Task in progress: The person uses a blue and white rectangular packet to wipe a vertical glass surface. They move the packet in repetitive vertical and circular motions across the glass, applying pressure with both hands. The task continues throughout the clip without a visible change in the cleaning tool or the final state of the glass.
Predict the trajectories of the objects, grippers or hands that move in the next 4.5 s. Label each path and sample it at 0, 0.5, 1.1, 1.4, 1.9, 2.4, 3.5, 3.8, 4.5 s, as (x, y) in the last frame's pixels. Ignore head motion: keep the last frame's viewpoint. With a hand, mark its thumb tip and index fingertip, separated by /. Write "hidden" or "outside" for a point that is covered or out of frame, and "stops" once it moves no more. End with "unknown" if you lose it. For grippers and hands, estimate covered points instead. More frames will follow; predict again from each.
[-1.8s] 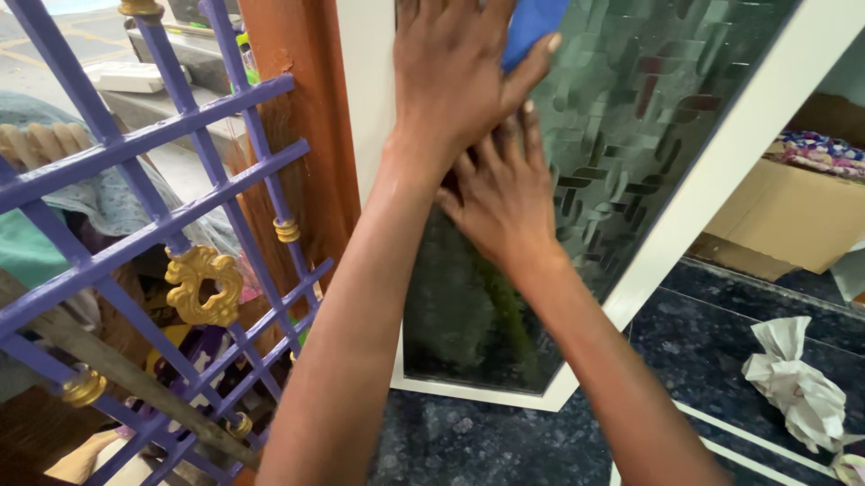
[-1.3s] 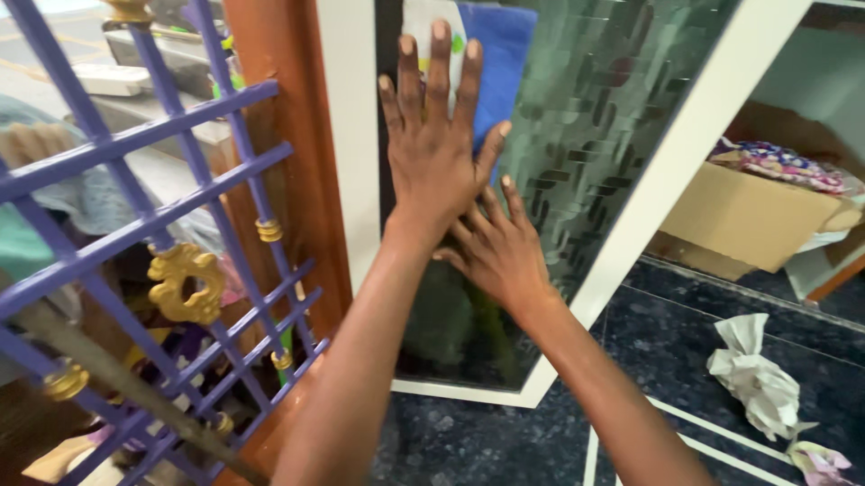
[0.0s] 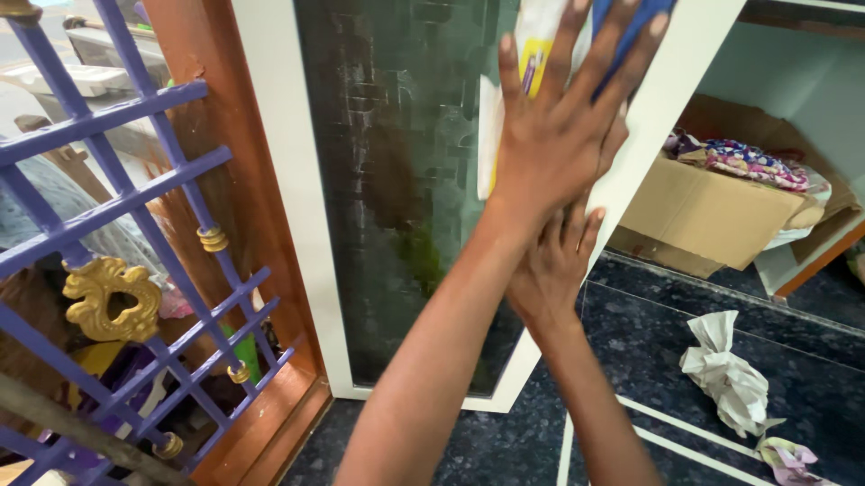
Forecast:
blue and white rectangular packet: (564, 92) (524, 156) (406, 167) (348, 184) (400, 223) (482, 253) (480, 338) (452, 305) (410, 272)
left hand: (609, 101)/(650, 28) (558, 177)/(591, 117) (460, 174)/(462, 120) (395, 189)/(392, 140) (446, 232)/(445, 190) (520, 255)/(529, 221) (502, 349)/(515, 319) (482, 311)/(488, 283) (447, 281)/(446, 250)
right hand: (496, 236)/(532, 188) (442, 284)/(484, 231) (379, 291)/(401, 238) (345, 307)/(355, 259) (390, 338)/(398, 296) (464, 346)/(478, 308) (453, 412)/(464, 381) (425, 379)/(434, 343) (385, 354)/(398, 313)

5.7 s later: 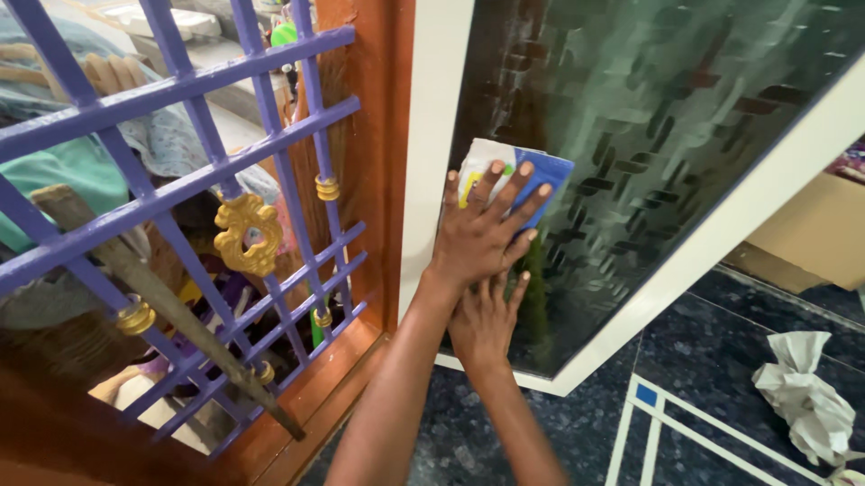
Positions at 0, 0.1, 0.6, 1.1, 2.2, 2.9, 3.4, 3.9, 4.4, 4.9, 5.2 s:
blue and white rectangular packet: (504, 201) (504, 206) (491, 236) (485, 270) (502, 321) (558, 335) (553, 348) (492, 338) (449, 326) (453, 321) (492, 249)
left hand: (533, 226)/(547, 187) (532, 229)/(545, 191) (514, 257)/(523, 224) (501, 288)/(508, 261) (527, 335)/(524, 310) (571, 365)/(585, 332) (547, 381)/(566, 350) (484, 363)/(502, 336) (431, 348)/(445, 318) (457, 345)/(462, 309) (513, 276)/(516, 229)
right hand: (448, 296)/(466, 257) (448, 296)/(466, 260) (443, 318)/(460, 284) (443, 343)/(455, 312) (489, 385)/(495, 356) (524, 396)/(536, 367) (507, 403)/(524, 373) (466, 393)/(485, 361) (406, 386)/(428, 351) (410, 372)/(426, 334) (435, 301)/(459, 266)

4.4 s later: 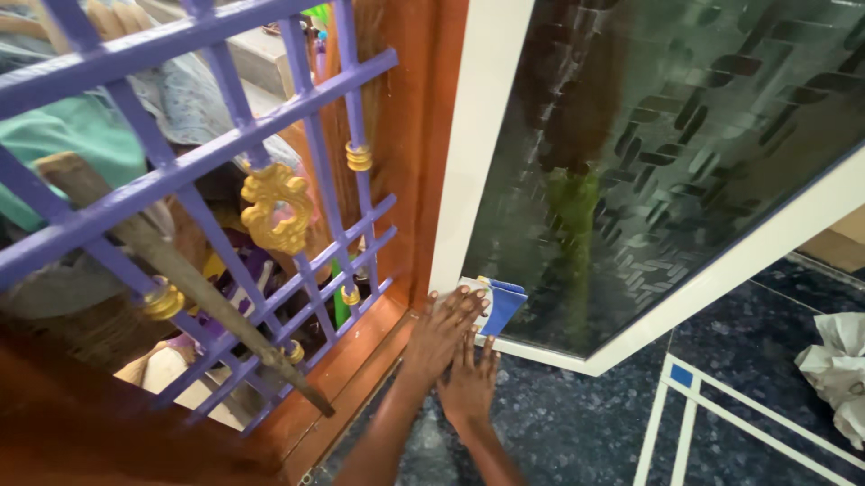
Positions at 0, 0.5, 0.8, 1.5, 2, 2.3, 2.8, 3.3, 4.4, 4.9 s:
blue and white rectangular packet: (487, 309) (492, 304) (545, 229) (636, 86) (724, 42) outside outside outside outside outside
left hand: (467, 331)/(483, 300) (496, 330)/(502, 291) (568, 259)/(577, 207) (698, 22)/outside outside (714, 48)/outside outside outside outside outside
right hand: (439, 369)/(462, 334) (444, 356)/(462, 317) (476, 283)/(503, 246) (598, 176)/(631, 110) (694, 160)/(684, 76) (826, 30)/outside outside outside outside outside

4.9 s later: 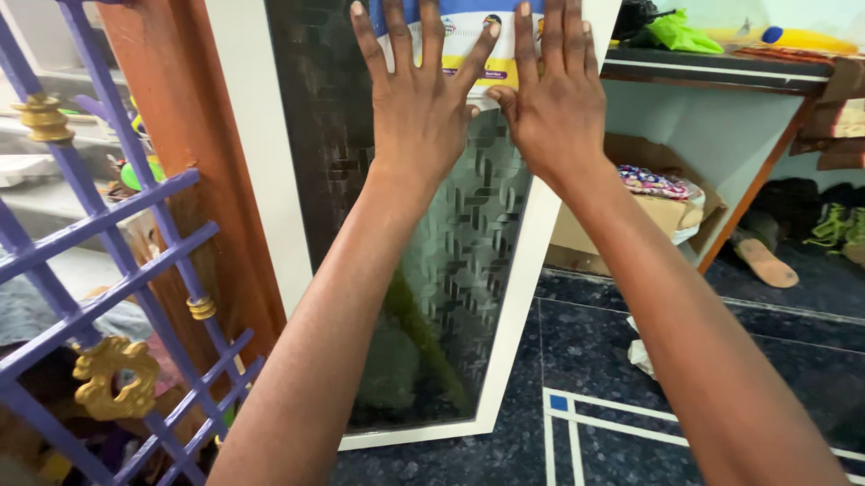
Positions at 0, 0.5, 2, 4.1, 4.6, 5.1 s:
blue and white rectangular packet: (473, 34) (454, 42) (468, 32) (376, 22) (372, 22) (370, 34)
left hand: (473, 98)/(493, 17) (477, 105)/(495, 15) (527, 79)/(556, 23) (405, 5)/outside (405, 8)/outside (402, 24)/outside
right hand: (488, 86)/(524, 5) (489, 87)/(519, 4) (493, 147)/(529, 106) (365, 174)/(401, 91) (354, 173)/(384, 85) (359, 192)/(380, 111)

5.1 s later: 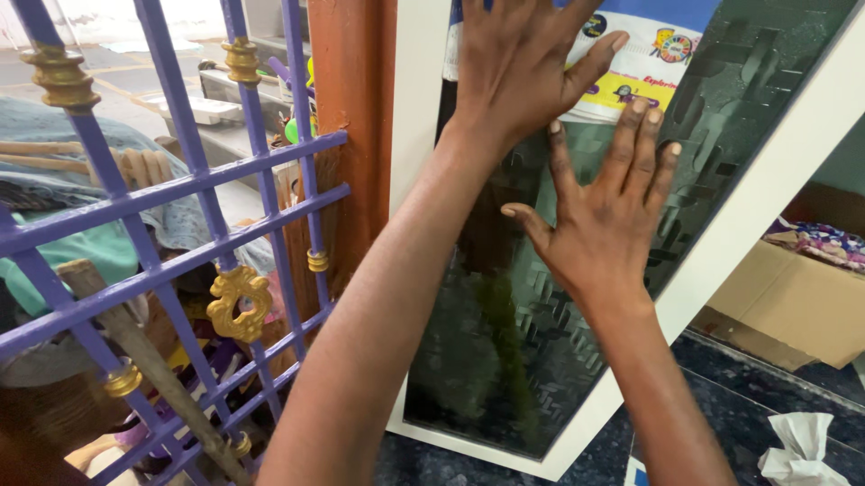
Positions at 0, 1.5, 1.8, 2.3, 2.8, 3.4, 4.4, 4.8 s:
blue and white rectangular packet: (574, 40) (531, 147) (524, 178) (514, 228) (517, 205) (534, 187) (510, 240) (563, 158)
left hand: (616, 34)/outside (552, 157)/(555, 97) (528, 204)/(530, 149) (495, 271)/(494, 215) (494, 252)/(497, 195) (495, 228)/(510, 171) (491, 288)/(494, 228) (533, 217)/(545, 139)
right hand: (506, 204)/(555, 124) (550, 198)/(570, 144) (541, 226)/(545, 178) (532, 274)/(530, 222) (522, 246)/(526, 186) (526, 222)/(521, 163) (502, 273)/(504, 223) (548, 196)/(557, 132)

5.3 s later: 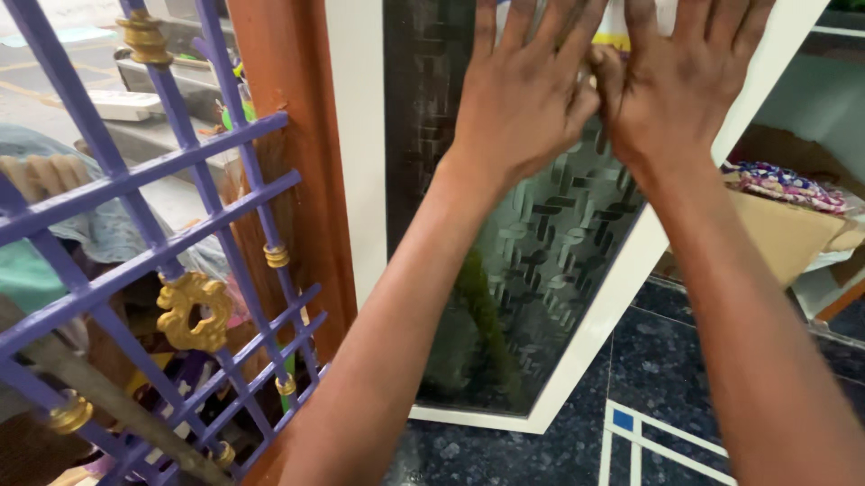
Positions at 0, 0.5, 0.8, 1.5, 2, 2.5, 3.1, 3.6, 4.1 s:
blue and white rectangular packet: (615, 11) (586, 136) (570, 186) (539, 259) (570, 163) (573, 150) (561, 197) (544, 147) (481, 149)
left hand: (587, 70)/outside (567, 184)/(584, 119) (556, 228)/(570, 175) (533, 296)/(544, 255) (556, 218)/(581, 153) (563, 195)/(585, 137) (561, 250)/(579, 193) (561, 175)/(589, 116) (507, 167)/(512, 107)
right hand: (608, 56)/outside (574, 164)/(600, 110) (561, 210)/(584, 165) (535, 282)/(555, 247) (563, 196)/(596, 147) (565, 179)/(598, 130) (560, 241)/(582, 195) (497, 218)/(566, 160) (430, 228)/(498, 178)

